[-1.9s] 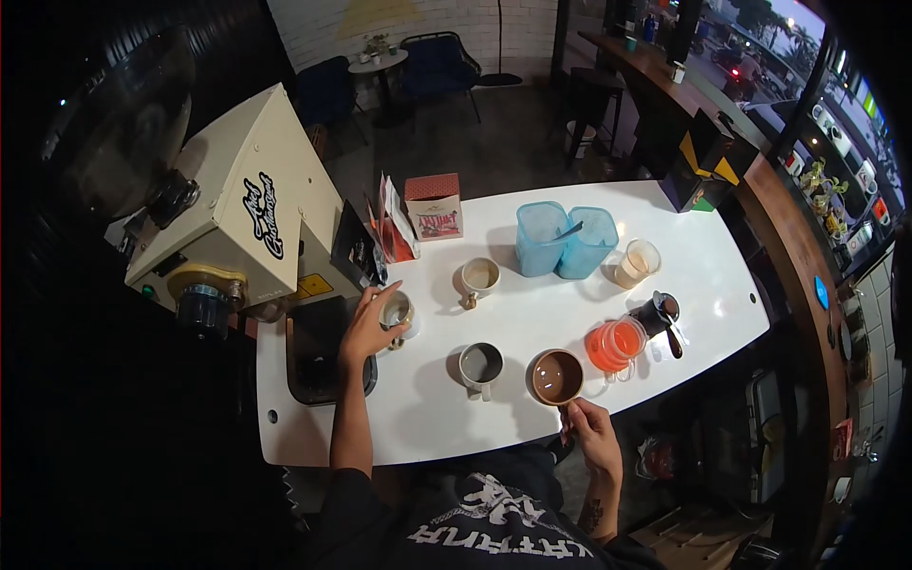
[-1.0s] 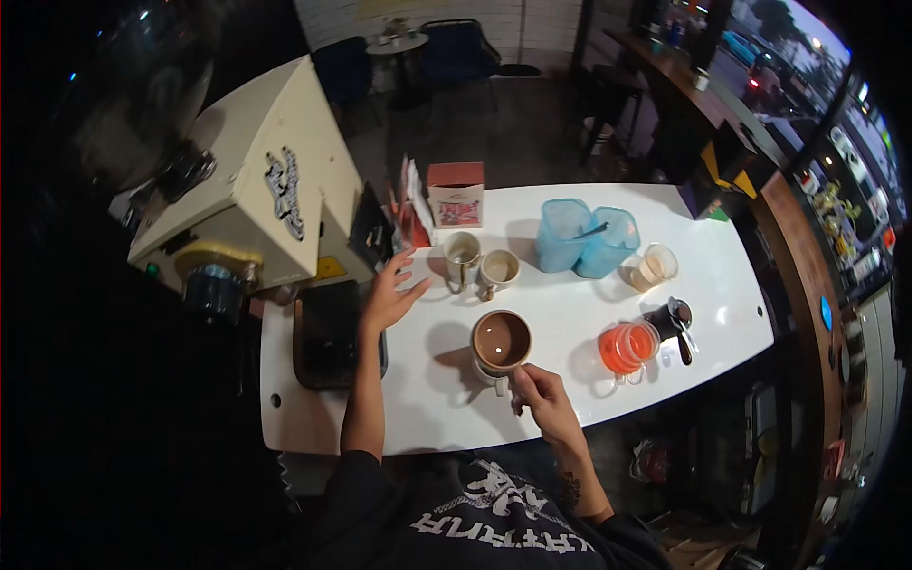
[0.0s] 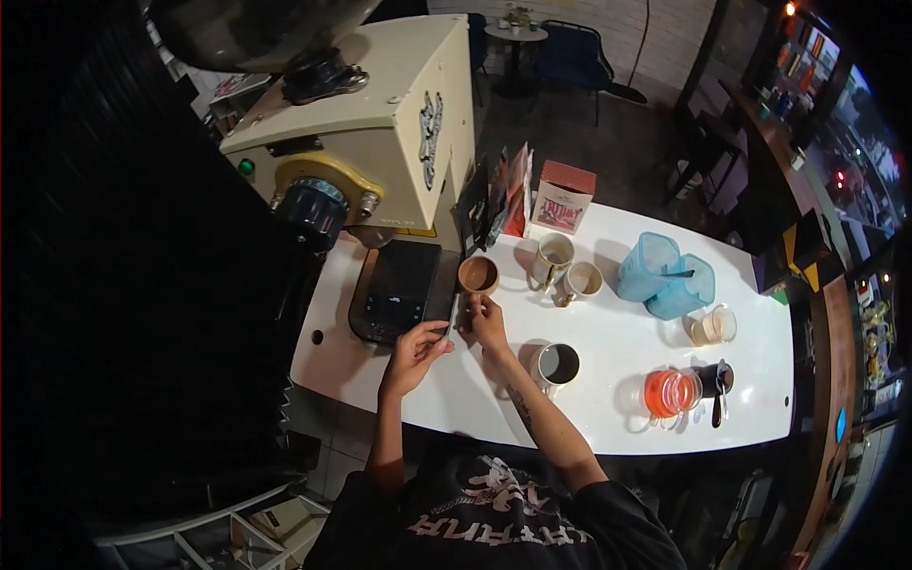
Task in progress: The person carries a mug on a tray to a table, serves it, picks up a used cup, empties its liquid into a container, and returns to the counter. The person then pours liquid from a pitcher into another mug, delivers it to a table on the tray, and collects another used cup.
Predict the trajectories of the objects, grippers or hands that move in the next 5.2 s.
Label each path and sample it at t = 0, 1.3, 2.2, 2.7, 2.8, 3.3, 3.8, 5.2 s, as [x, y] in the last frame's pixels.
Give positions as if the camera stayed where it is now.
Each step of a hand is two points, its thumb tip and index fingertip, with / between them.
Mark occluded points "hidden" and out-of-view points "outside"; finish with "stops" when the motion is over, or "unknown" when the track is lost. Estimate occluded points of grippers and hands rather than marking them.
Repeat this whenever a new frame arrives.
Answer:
white mug with grey interior: [554, 365] [564, 361] [585, 361] [582, 359] [581, 359] [589, 361] stops
left hand: [447, 343]/[447, 326] [512, 353]/[506, 356] [568, 398]/[570, 391] [561, 375]/[553, 388] [559, 369]/[549, 385] [564, 360]/[556, 378] [561, 355]/[557, 357] [569, 370]/[564, 379]
right hand: [473, 294]/[467, 305] [545, 378]/[586, 348] [610, 401]/[621, 390] [617, 421]/[619, 416] [618, 423]/[618, 419] [665, 438]/[666, 438] [680, 417]/[674, 417] [685, 413]/[674, 422]

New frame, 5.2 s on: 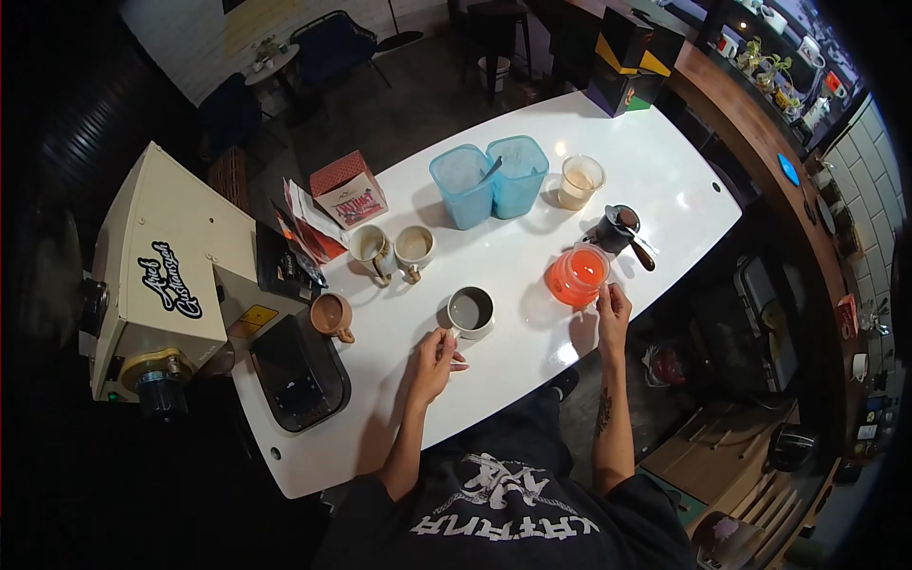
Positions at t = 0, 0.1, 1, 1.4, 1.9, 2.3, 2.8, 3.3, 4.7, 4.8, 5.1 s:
white mug with grey interior: [470, 311] [470, 311] [506, 319] [590, 351] [704, 391] [757, 441] [771, 492] [771, 509] [776, 468] stops
large translucent plastic pitcher: hidden hidden hidden hidden [730, 545] [730, 545] [730, 545] [742, 544] [770, 502] stops
left hand: [453, 336]/[458, 345] [451, 334]/[460, 344] [477, 340]/[494, 338] [555, 358]/[550, 378] [687, 385]/[675, 401] [757, 432]/[740, 443] [775, 481]/[764, 483] [775, 499]/[766, 497] [776, 464]/[767, 465] stops
right hand: [603, 285]/[600, 301] [603, 285]/[598, 301] [599, 331]/[609, 321] [580, 381]/[615, 317] [688, 411]/[727, 374] [749, 459]/[780, 445] outside outside/[723, 566] [773, 519]/[761, 527] [775, 518]/[763, 526] [777, 513]/[764, 522]

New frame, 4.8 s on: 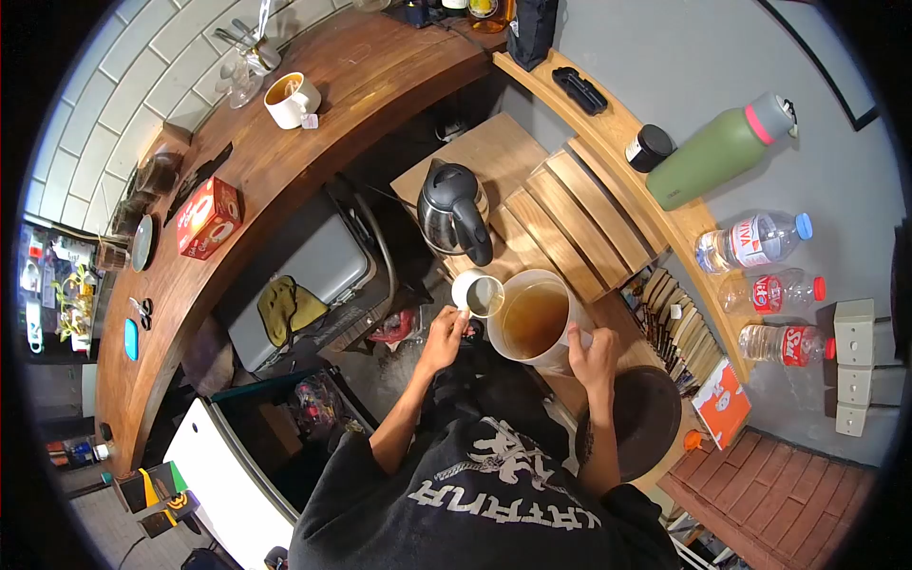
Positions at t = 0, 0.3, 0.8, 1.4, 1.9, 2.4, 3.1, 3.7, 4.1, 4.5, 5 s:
white mug with grey interior: [479, 294] [475, 293] [473, 293] [473, 296] [473, 296] [473, 294] [476, 294] [478, 294] [504, 299] [527, 300] [555, 304]
large translucent plastic pitcher: [537, 321] [531, 315] [527, 313] [524, 311] [523, 311] [524, 311] [523, 311] [528, 312] [565, 327] [602, 347] [609, 364]
left hand: [466, 313]/[468, 324] [462, 311]/[467, 323] [459, 309]/[465, 320] [457, 309]/[465, 324] [456, 310]/[466, 325] [458, 309]/[467, 323] [461, 309]/[472, 320] [460, 310]/[470, 322] [482, 311]/[483, 330] [501, 307]/[496, 333] [521, 301]/[503, 331]
right hand: [574, 322]/[581, 342] [562, 319]/[574, 339] [556, 315]/[566, 334] [554, 313]/[565, 334] [554, 313]/[566, 334] [552, 314]/[564, 334] [551, 313]/[561, 329] [561, 316]/[571, 334] [613, 342]/[612, 358] [639, 373]/[629, 386] [644, 394]/[627, 400]

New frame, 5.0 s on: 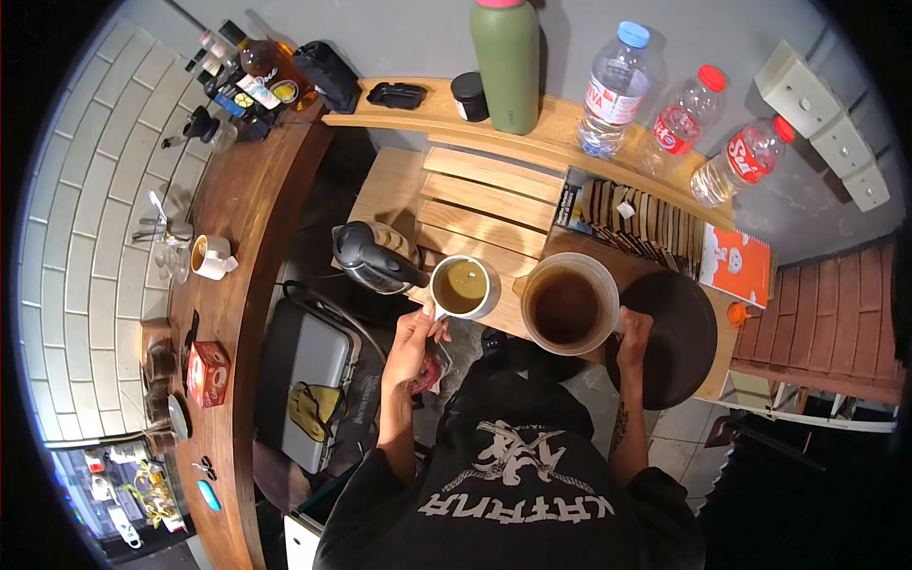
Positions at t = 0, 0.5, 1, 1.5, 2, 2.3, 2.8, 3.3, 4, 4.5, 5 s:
white mug with grey interior: [463, 286] [505, 290] [591, 325] [695, 373] [678, 344] [672, 341] [661, 342] [672, 366] [707, 462] [737, 530] [741, 562]
round dark serving tray: [663, 341] [663, 341] [663, 341] [663, 340] [649, 336] [648, 335] [648, 342] [660, 363] [686, 451] [721, 515] [727, 551]
left hand: [427, 303]/[434, 335] [465, 303]/[465, 336] [549, 320]/[534, 350] [673, 381]/[659, 401] [665, 353]/[657, 367] [662, 349]/[655, 359] [617, 337]/[616, 315] [631, 342]/[617, 334] [723, 420]/[717, 411] [763, 503]/[767, 491] [768, 546]/[769, 539]
right hand: [631, 309]/[620, 324] [632, 316]/[631, 314] [658, 363]/[660, 358] [697, 390]/[701, 390] [703, 371]/[713, 364] [705, 368]/[710, 364] [700, 380]/[705, 376] [716, 407]/[721, 403] [695, 518]/[695, 518] outside outside

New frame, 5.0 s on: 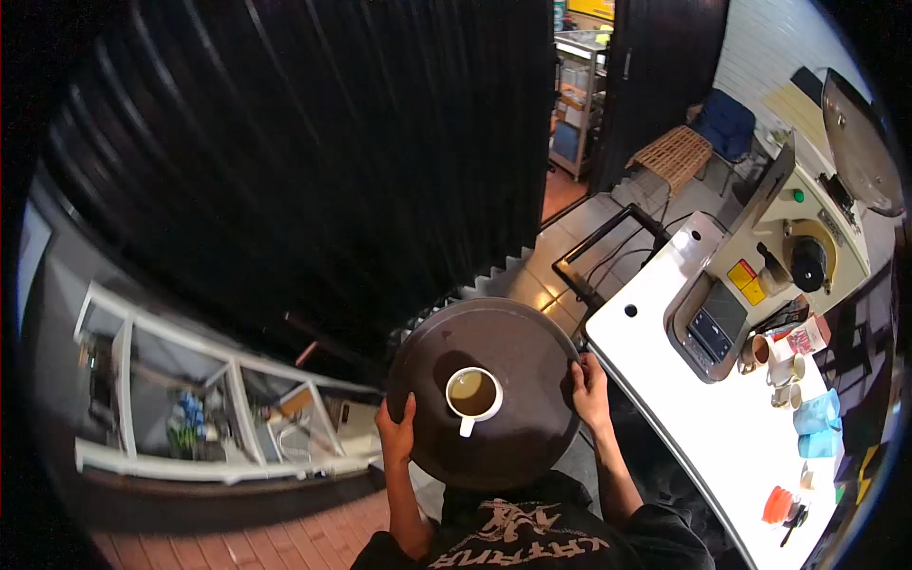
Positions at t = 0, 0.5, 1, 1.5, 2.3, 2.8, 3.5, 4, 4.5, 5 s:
white mug with grey interior: [473, 395] [478, 250] [536, 168] [601, 142] [713, 144] [784, 182] [845, 267] [870, 318] [885, 372] hidden
round dark serving tray: [484, 395] [484, 252] [540, 171] [606, 145] [714, 147] [784, 183] [845, 265] [869, 317] [885, 372] hidden
left hand: [412, 395]/[406, 391] [430, 231]/[427, 232] [506, 146]/[504, 147] [583, 116]/[583, 117] [706, 126]/[706, 129] [781, 164]/[779, 166] [847, 252]/[846, 253] [871, 301]/[872, 306] [887, 349]/[888, 354] unknown
right hand: [576, 363]/[577, 364] [565, 268]/[570, 270] [598, 203]/[604, 206] [646, 188]/[651, 193] [730, 182]/[731, 185] [795, 219]/[794, 220] [845, 293]/[844, 294] [867, 344]/[866, 345] [880, 405]/[879, 407] unknown

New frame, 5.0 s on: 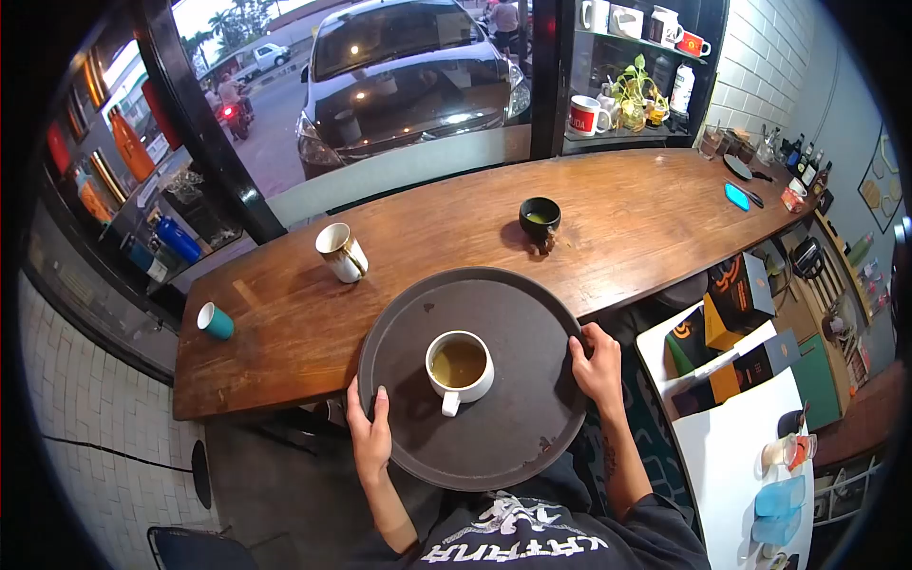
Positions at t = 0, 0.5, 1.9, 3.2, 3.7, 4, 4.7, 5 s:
white mug with grey interior: [459, 366] [446, 330] [467, 308] [476, 286] [547, 201] stops
round dark serving tray: [473, 378] [454, 337] [484, 313] stops
small black cup: [539, 219] [539, 219] [628, 212] stops
left hand: [381, 389]/[363, 372] [367, 356]/[349, 348] [390, 334]/[382, 329] [390, 335]/[383, 331] [391, 333]/[388, 329] [391, 333]/[388, 330] [393, 333]/[384, 329] [388, 337]/[378, 334]
right hand: [576, 337]/[583, 336] [545, 297]/[555, 298] [621, 230]/[636, 201] [488, 305]/[466, 256] [538, 210]/[551, 183] [531, 214]/[549, 185] [640, 227]/[645, 234] [638, 226]/[630, 237]

